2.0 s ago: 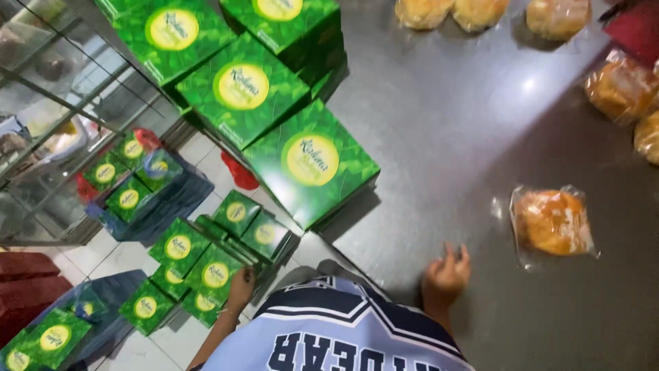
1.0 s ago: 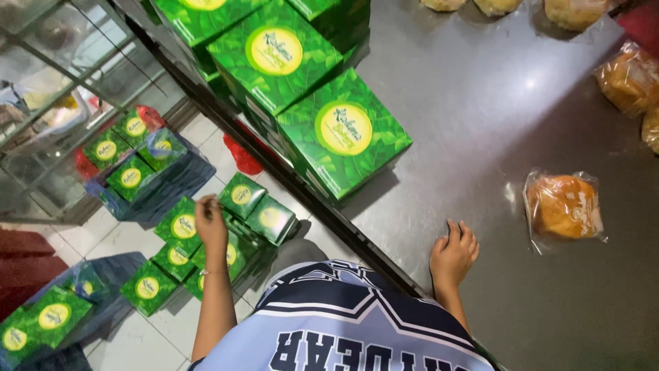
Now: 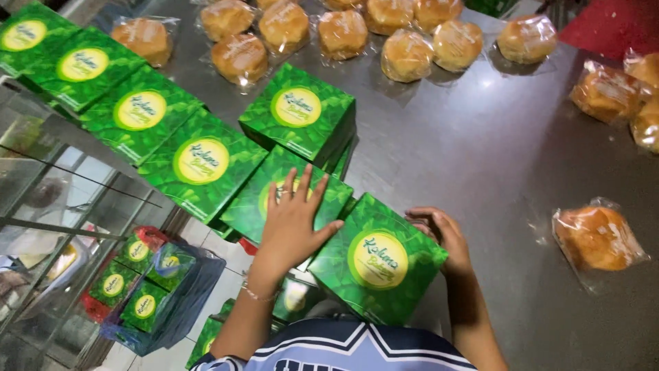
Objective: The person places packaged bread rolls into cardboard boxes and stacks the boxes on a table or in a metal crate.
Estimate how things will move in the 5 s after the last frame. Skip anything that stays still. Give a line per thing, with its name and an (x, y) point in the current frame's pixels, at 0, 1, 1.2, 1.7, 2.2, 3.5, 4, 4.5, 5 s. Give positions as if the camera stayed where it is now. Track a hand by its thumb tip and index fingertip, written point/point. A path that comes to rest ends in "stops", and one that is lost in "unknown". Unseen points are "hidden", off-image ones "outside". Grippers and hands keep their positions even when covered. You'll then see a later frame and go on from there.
wrapped pale yellow bread roll: (407, 56) (406, 83) (480, 185) (495, 210) (514, 244) stops
wrapped light golden bread roll: (456, 45) (456, 45) (456, 45) (433, 45) (476, 88) (561, 138) stops
left hand: (344, 224)/(327, 179) (315, 226)/(286, 181) (311, 228)/(283, 184) (295, 232)/(265, 189) (258, 217)/(267, 198) (314, 211)/(285, 171) (302, 194)/(284, 164) (418, 247)/(418, 244) outside
right hand: (438, 214)/(414, 212) (425, 105)/(422, 104) (483, 149)/(488, 153) (413, 58)/(419, 28) (473, 120)/(474, 111) (503, 185)/(500, 173) (602, 316)/(602, 306) outside outside

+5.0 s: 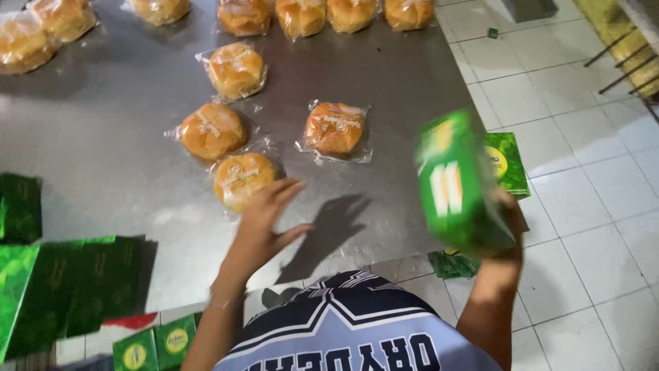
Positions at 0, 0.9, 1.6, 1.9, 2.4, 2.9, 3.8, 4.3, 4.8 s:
wrapped pale yellow bread roll: (244, 180) (244, 180) (264, 182) (281, 194) (222, 254) (240, 238) (230, 245) (225, 249) hidden
green Kaluna Bakery box: (463, 185) (247, 240) (122, 270) (130, 261) (139, 264) (184, 246) (193, 245) (194, 238) (187, 248)
left hand: (306, 228)/(297, 183) (268, 274)/(240, 235) (152, 253)/(109, 232) (156, 221)/(122, 206) (179, 215)/(148, 197) (205, 220)/(179, 184) (185, 249)/(174, 217) (165, 235)/(167, 215) (193, 243)/(171, 238)
right hand: (474, 186)/(481, 181) (284, 256)/(277, 248) (299, 181)/(300, 181) (321, 183)/(317, 176) (267, 249)/(276, 232) (216, 271)/(236, 263) (266, 209)/(251, 192) (265, 198)/(255, 188) (236, 231)/(252, 205)

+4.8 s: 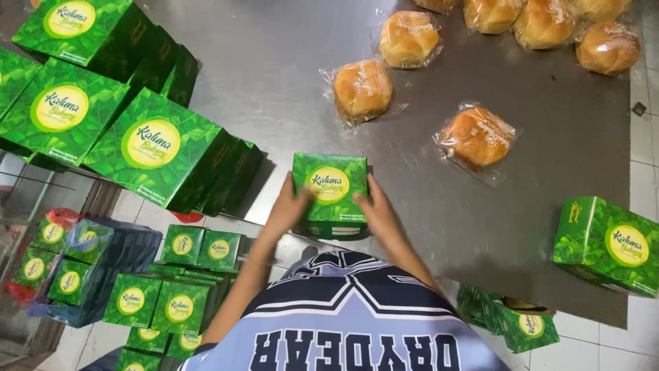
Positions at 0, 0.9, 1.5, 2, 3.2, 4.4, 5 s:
wrapped golden-brown bread roll: (478, 136) (478, 136) (478, 136) (478, 136) (478, 136) (489, 136) (455, 176)
green Kaluna Bakery box: (329, 193) (317, 171) (268, 105) (216, 94) stops
green Kaluna Bakery box: (610, 245) (610, 245) (610, 245) (610, 245) (455, 214) (352, 184) (315, 161)
left hand: (311, 185)/(286, 170) (299, 184)/(285, 166) (291, 218)/(296, 206) (284, 215)/(289, 206) (386, 212)/(372, 176) (327, 206)/(316, 165) (314, 180)/(290, 145)
right hand: (354, 192)/(370, 173) (346, 155)/(358, 149) (303, 104)/(330, 100) (327, 145)/(327, 136) (435, 215)/(444, 208) (458, 132)/(451, 134) (478, 216)/(468, 223)

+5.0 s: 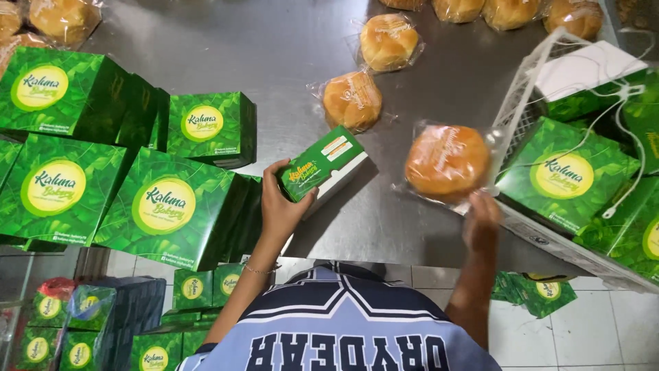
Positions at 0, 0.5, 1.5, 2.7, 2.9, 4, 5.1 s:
wrapped golden-brown bread roll: (447, 161) (401, 254) (385, 191) (349, 188) (347, 194) hidden hidden
green Kaluna Bakery box: (322, 170) (375, 177) (344, 165) (347, 159) (347, 171) (340, 192) (335, 175)
left hand: (317, 192)/(288, 164) (360, 194)/(345, 160) (326, 145)/(301, 120) (331, 149)/(293, 112) (303, 196)/(289, 160) (328, 207)/(298, 186) (289, 231)/(288, 209)
right hand: (477, 193)/(469, 202) (414, 227)/(409, 226) (439, 181)/(436, 187) (345, 198)/(348, 178) (386, 175)/(394, 145) (376, 183)/(381, 163) (372, 174)/(376, 159)

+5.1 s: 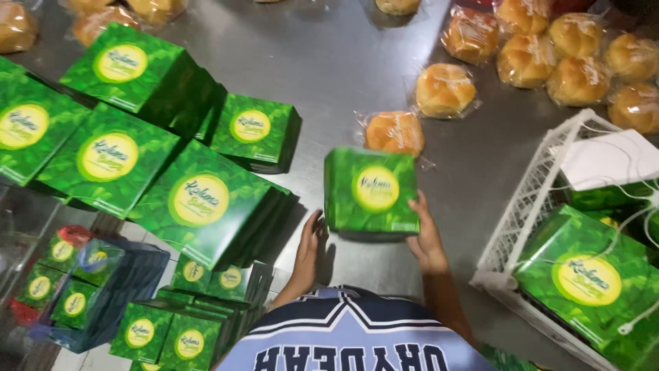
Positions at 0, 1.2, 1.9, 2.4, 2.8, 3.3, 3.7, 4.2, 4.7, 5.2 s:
wrapped golden bread roll: (394, 135) (394, 135) (394, 135) (394, 135) (394, 135) (394, 135) (394, 135) (470, 159) (358, 231) (358, 231)
green Kaluna Bakery box: (373, 193) (234, 116) stops
green Kaluna Bakery box: hidden hidden outside outside outside (451, 200) (344, 198) (346, 187) (366, 204) (361, 203)
left hand: (317, 234)/(319, 212) (332, 223)/(331, 203) (471, 210)/(479, 189) outside (647, 340)/outside (452, 259)/(435, 194) (330, 185)/(294, 156) (334, 173)/(298, 151) (350, 177)/(333, 145) (322, 206)/(314, 173)
right hand: (408, 201)/(414, 187) (415, 226)/(408, 199) outside outside outside (447, 250)/(456, 228) (423, 154)/(420, 161) (511, 160)/(511, 156) (395, 213)/(410, 201) (383, 218)/(407, 210)

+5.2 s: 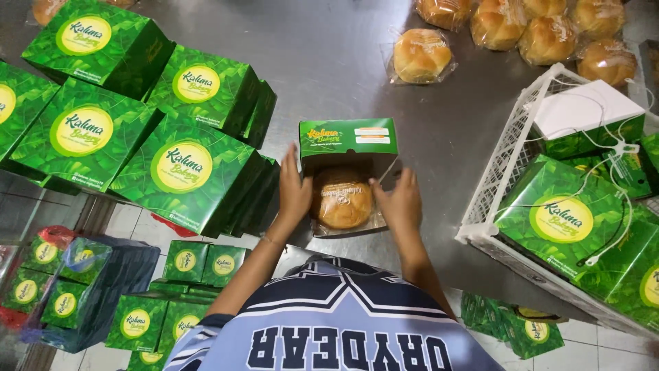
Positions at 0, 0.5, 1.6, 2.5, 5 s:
green Kaluna Bakery box: (348, 173) (343, 201) (321, 129) (282, 49) (190, 73)
left hand: (309, 179)/(299, 147) (291, 197)/(291, 173) (313, 222)/(316, 205) (274, 255)/(277, 242) (288, 252)/(295, 236)
right hand: (370, 185)/(393, 175) (391, 190)/(392, 170) (336, 129)/(354, 123) (315, 45)/(317, 51) unknown

